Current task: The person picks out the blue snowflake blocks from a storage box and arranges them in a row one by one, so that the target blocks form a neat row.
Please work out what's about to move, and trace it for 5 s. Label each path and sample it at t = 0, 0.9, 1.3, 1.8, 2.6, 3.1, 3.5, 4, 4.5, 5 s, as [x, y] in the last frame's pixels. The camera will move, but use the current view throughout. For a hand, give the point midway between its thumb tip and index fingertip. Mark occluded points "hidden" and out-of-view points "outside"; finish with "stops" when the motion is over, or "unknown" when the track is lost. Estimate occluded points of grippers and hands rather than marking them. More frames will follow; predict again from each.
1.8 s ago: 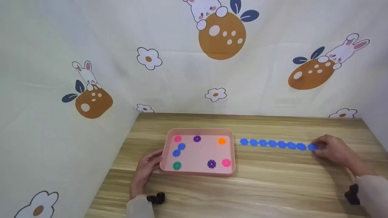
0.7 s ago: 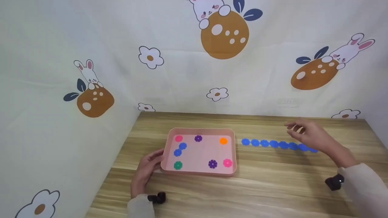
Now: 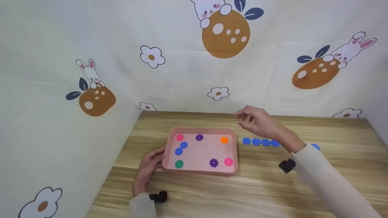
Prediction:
right hand: [233, 123] [187, 131] [178, 137] [176, 142] [180, 146] [180, 147] [181, 147] [181, 149] [180, 150] [181, 153]

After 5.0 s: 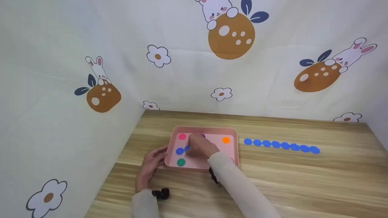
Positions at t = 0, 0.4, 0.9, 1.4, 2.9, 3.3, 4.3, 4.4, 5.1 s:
blue snowflake block: [187, 148] [190, 146] [196, 145] [217, 147] [300, 160] [319, 158] [326, 150] stops
right hand: [183, 152] [186, 149] [194, 147] [215, 150] [300, 164] [318, 161] [325, 154] [324, 154] [317, 129]

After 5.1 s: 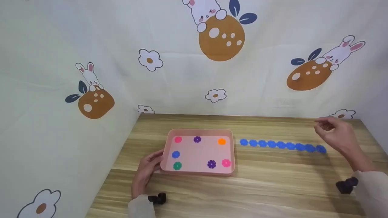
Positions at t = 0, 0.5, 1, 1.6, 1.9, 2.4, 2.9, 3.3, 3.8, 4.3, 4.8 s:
right hand: [311, 127] [275, 121] [246, 117] [213, 121] [199, 126] [183, 135] [178, 146] [175, 151] [172, 154] stops

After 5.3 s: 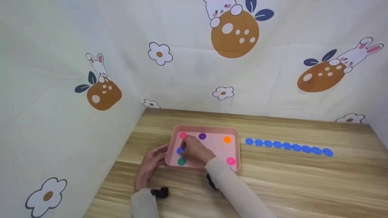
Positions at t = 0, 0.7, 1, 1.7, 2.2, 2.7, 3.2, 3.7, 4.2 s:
blue snowflake block: [180, 151] [181, 151] [180, 151] [180, 152] [183, 150] [226, 167] [226, 167] [226, 167] [227, 164]
right hand: [177, 152] [177, 153] [177, 154] [177, 156] [179, 153] [199, 144] [217, 158] [225, 166] [222, 165]

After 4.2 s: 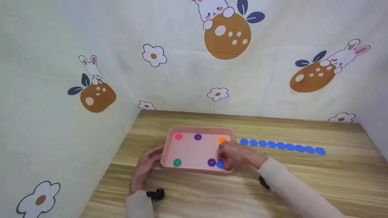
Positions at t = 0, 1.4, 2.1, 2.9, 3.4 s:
blue snowflake block: [221, 164] [218, 162] [234, 147] [299, 146] [323, 149]
right hand: [217, 166] [215, 164] [233, 150] [297, 150] [322, 154]

